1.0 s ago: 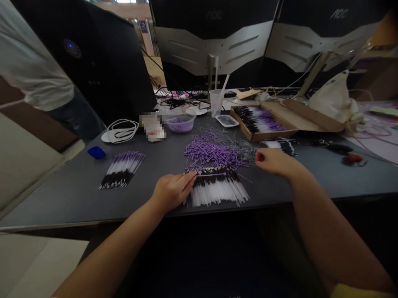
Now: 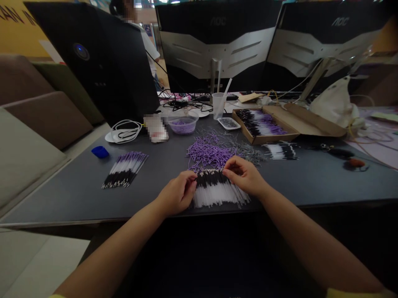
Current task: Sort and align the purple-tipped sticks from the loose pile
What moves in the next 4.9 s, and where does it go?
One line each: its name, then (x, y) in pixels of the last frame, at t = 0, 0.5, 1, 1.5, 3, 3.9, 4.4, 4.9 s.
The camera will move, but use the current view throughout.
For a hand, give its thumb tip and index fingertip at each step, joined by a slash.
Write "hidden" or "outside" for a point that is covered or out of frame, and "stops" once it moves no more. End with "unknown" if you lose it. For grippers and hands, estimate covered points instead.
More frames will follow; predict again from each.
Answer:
purple-tipped pen refill: (194, 190) (204, 174) (207, 176) (208, 179) (148, 169) (123, 164) hidden hidden
left hand: (193, 184)/(198, 174) (196, 183)/(202, 176) (195, 183)/(203, 177) (198, 186)/(206, 179) (153, 149)/(151, 142) (123, 156)/(124, 153) (165, 166)/(164, 169) (185, 188)/(181, 190)
right hand: (224, 171)/(226, 171) (222, 175)/(222, 175) (220, 178)/(221, 178) (219, 181)/(217, 181) (220, 180)/(219, 183) (219, 181)/(221, 187) (233, 161)/(235, 167) (239, 167)/(236, 166)

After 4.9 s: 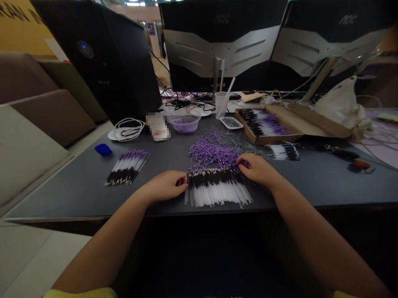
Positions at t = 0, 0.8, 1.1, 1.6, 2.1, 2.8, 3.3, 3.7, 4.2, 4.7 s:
purple-tipped pen refill: (186, 189) (182, 177) (183, 175) (186, 168) (185, 167) (203, 175) (208, 182) (209, 183) (208, 182) (206, 180)
left hand: (186, 186)/(183, 189) (180, 183)/(177, 185) (180, 182)/(177, 185) (182, 170)/(188, 168) (184, 171)/(189, 167) (198, 180)/(201, 178) (203, 187)/(206, 184) (203, 188)/(206, 186) (203, 185)/(204, 185) (200, 185)/(202, 184)
right hand: (241, 166)/(237, 166) (237, 167)/(236, 168) (238, 167)/(237, 168) (237, 165)/(238, 165) (241, 159)/(235, 159) (224, 171)/(229, 168) (224, 174)/(222, 173) (223, 176)/(221, 175) (220, 179)/(217, 177) (219, 180)/(214, 178)

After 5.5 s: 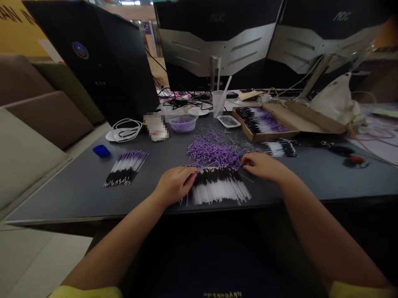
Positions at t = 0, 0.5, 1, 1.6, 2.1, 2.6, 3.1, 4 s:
purple-tipped pen refill: (201, 171) (203, 173) (204, 174) (203, 174) (203, 174) (203, 174) (208, 184) (206, 184)
left hand: (195, 176)/(198, 171) (197, 178)/(200, 174) (197, 179)/(200, 176) (197, 179)/(200, 176) (197, 180)/(200, 177) (197, 179)/(200, 175) (204, 187)/(205, 182) (203, 190)/(200, 190)
right hand: (246, 166)/(243, 166) (237, 164)/(235, 164) (240, 164)/(241, 166) (243, 155)/(238, 151) (242, 156)/(240, 156) (242, 155)/(241, 155) (216, 184)/(210, 183) (214, 187)/(206, 184)

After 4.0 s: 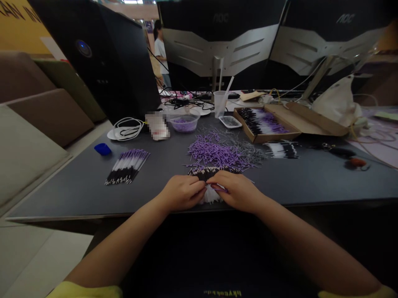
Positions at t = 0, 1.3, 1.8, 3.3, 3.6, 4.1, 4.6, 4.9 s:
purple-tipped pen refill: (207, 184) (213, 170) (212, 171) (212, 174) (214, 171) (208, 173) (207, 169) (197, 169)
left hand: (204, 189)/(201, 189) (197, 182)/(212, 170) (198, 181)/(211, 173) (201, 186)/(212, 182) (201, 186)/(213, 177) (200, 184)/(196, 184) (195, 171)/(195, 171) (187, 162)/(180, 159)
right hand: (216, 187)/(207, 184) (231, 167)/(232, 165) (227, 166)/(229, 163) (222, 170)/(217, 160) (225, 166)/(223, 166) (225, 167)/(224, 168) (229, 165)/(229, 165) (220, 179)/(220, 178)

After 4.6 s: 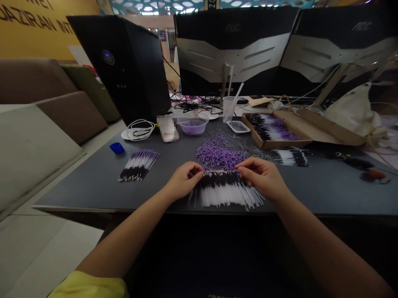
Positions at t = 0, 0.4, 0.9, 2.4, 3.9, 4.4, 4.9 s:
purple-tipped pen refill: (215, 171) (205, 171) (161, 160) hidden hidden hidden hidden
purple-tipped pen refill: hidden hidden hidden (193, 183) (193, 169) (193, 168) (205, 173)
left hand: (203, 173)/(203, 173) (196, 163)/(189, 160) (160, 146)/(166, 140) (195, 180)/(190, 180) (191, 168)/(197, 167) (197, 172)/(198, 163) (203, 177)/(201, 178)
right hand: (237, 169)/(237, 169) (228, 182)/(228, 181) (245, 162)/(245, 163) (244, 171)/(244, 173) (251, 159)/(244, 158) (247, 160)/(243, 157) (241, 163)/(239, 161)

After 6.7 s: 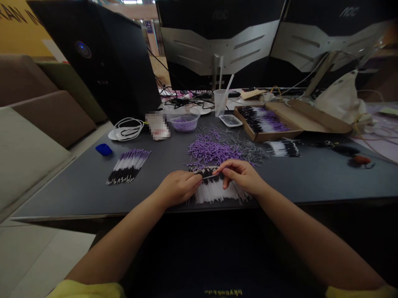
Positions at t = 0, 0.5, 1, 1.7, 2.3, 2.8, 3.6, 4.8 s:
purple-tipped pen refill: (207, 178) (206, 179) (203, 181) (203, 181) (203, 173) (204, 177) (205, 172) (210, 169)
left hand: (199, 182)/(199, 181) (199, 183)/(201, 181) (202, 183)/(197, 184) (198, 182)/(197, 184) (196, 175)/(199, 172) (198, 178)/(201, 174) (196, 185)/(207, 175) (196, 182)/(208, 173)
right hand: (222, 170)/(218, 172) (220, 173)/(215, 174) (215, 181)/(208, 179) (214, 184)/(206, 181) (240, 163)/(235, 163) (250, 165)/(245, 166) (236, 162)/(232, 159) (227, 167)/(229, 164)

